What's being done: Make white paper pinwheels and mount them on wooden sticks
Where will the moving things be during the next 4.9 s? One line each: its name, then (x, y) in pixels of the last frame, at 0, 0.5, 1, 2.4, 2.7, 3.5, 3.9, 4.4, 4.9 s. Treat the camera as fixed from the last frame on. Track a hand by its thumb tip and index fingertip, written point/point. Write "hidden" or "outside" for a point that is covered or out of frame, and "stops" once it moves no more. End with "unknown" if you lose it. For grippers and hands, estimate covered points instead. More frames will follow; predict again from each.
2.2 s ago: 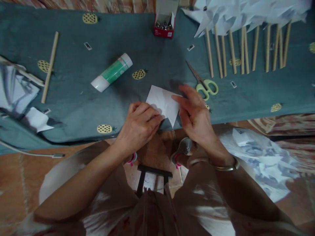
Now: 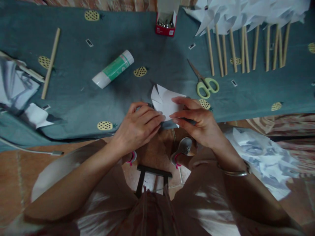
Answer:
left hand: (160, 125)/(167, 120) (160, 125)/(172, 118) (160, 125)/(168, 122) (160, 125)/(165, 121) (160, 125)/(166, 122) (161, 124)/(166, 122) (161, 125)/(166, 122) (162, 121)/(165, 118) (161, 118)/(165, 114)
right hand: (174, 120)/(169, 120) (170, 114)/(169, 116) (169, 112)/(169, 114) (167, 111)/(168, 111) (167, 111)/(168, 111) (168, 111)/(161, 110) (168, 116)/(157, 111) (168, 117)/(157, 110) (180, 110)/(169, 102)

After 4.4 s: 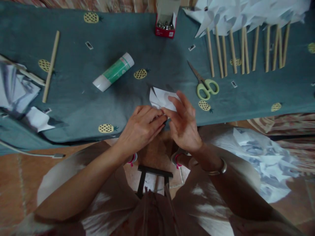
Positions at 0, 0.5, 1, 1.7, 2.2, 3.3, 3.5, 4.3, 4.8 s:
white paper pinwheel: (164, 102) (168, 102) (163, 105) (162, 103) (164, 109) (163, 107) stops
left hand: (163, 124)/(165, 120) (161, 120)/(165, 116) (144, 103)/(152, 101) (164, 121)/(163, 119) (164, 126)/(164, 124) stops
right hand: (169, 119)/(158, 113) (181, 112)/(170, 104) (183, 110)/(177, 101) (182, 119)/(171, 111) (172, 118)/(168, 118) (169, 115)/(167, 115) (169, 115)/(167, 115) (169, 119)/(160, 116) (167, 120)/(156, 111)

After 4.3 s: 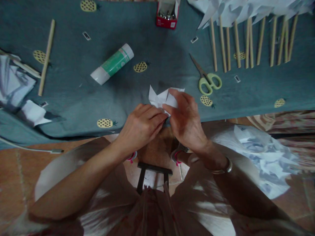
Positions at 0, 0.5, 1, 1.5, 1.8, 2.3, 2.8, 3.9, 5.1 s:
white paper pinwheel: (163, 102) (164, 99) (167, 101) (165, 97) (163, 96) (164, 95) (164, 94) (172, 101) (172, 100)
left hand: (165, 121)/(166, 118) (164, 121)/(165, 118) (159, 114)/(162, 112) (161, 113)/(162, 108) (168, 119)/(169, 113) (169, 114)/(170, 111) (175, 109)/(169, 109) (170, 118)/(173, 114) (169, 116)/(172, 113)
right hand: (169, 114)/(160, 111) (168, 115)/(157, 105) (184, 109)/(175, 94) (185, 107)/(180, 99) (183, 109)/(178, 106) (187, 111)/(179, 109) (193, 107)/(184, 103) (178, 111)/(176, 112) (179, 108)/(176, 102)

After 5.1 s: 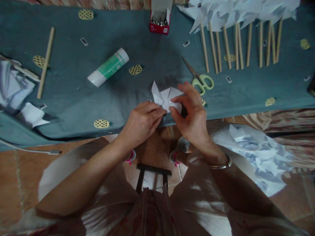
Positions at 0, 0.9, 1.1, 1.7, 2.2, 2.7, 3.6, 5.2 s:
white paper pinwheel: (166, 101) (165, 101) (165, 101) (164, 101) (164, 101) (164, 102) (166, 99) (159, 101)
left hand: (163, 116)/(167, 114) (163, 117)/(167, 116) (163, 117)/(167, 117) (163, 117)/(167, 117) (163, 117)/(166, 117) (163, 116)/(166, 115) (146, 89)/(148, 90) (163, 105)/(156, 90)
right hand: (173, 108)/(170, 103) (172, 110)/(169, 109) (172, 110)/(168, 110) (171, 110)/(167, 111) (171, 110)/(165, 109) (167, 118)/(162, 111) (170, 108)/(165, 110) unknown

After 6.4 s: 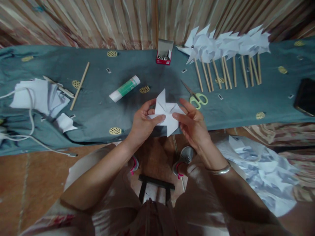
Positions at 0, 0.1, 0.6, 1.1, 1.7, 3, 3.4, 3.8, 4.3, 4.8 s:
white paper pinwheel: (166, 113) (166, 114) (167, 113) (167, 113) (167, 112) (152, 97) stops
left hand: (168, 117)/(161, 101) (168, 117)/(160, 101) (169, 117)/(160, 100) (169, 118)/(161, 101) (168, 116)/(162, 100) (154, 100)/(151, 96) stops
right hand: (172, 114)/(178, 99) (171, 115)/(179, 98) (170, 115)/(178, 96) (167, 116)/(180, 95) (166, 116)/(179, 94) (168, 52)/(165, 57) (162, 59)/(161, 58) (164, 58)/(165, 55) (166, 58)/(166, 53) (166, 46)/(165, 49)

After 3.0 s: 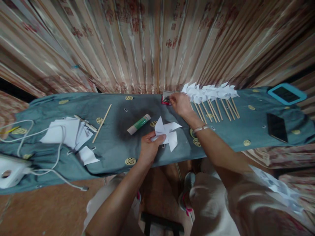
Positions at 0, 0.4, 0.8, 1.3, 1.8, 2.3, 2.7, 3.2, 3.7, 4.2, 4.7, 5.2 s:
white paper pinwheel: (166, 133) (166, 133) (166, 134) (167, 134) (166, 133) (158, 127) (161, 126) (167, 127) (167, 127) (172, 130) (176, 131) (176, 131)
metal thumbtack: hidden hidden hidden hidden (168, 95) (172, 135) (176, 138) (177, 138) (177, 139) (178, 140) (178, 137) (178, 137)
left hand: (169, 136)/(165, 132) (168, 136)/(165, 133) (168, 136)/(165, 133) (169, 136)/(165, 134) (168, 136)/(165, 133) (160, 131)/(157, 127) (161, 130)/(159, 127) (168, 131)/(165, 127) (168, 131)/(166, 128) (174, 134)/(173, 132) (178, 137)/(177, 135) (179, 137)/(177, 136)
right hand: (172, 99)/(169, 100) (167, 101)/(166, 100) (168, 100)/(169, 98) (169, 100)/(169, 97) (170, 94)/(169, 95) (173, 135)/(172, 137) (178, 138)/(177, 138) (176, 139)/(174, 139) (179, 140)/(176, 142) (181, 140)/(181, 141) (179, 138)/(179, 139) (180, 138)/(179, 138)

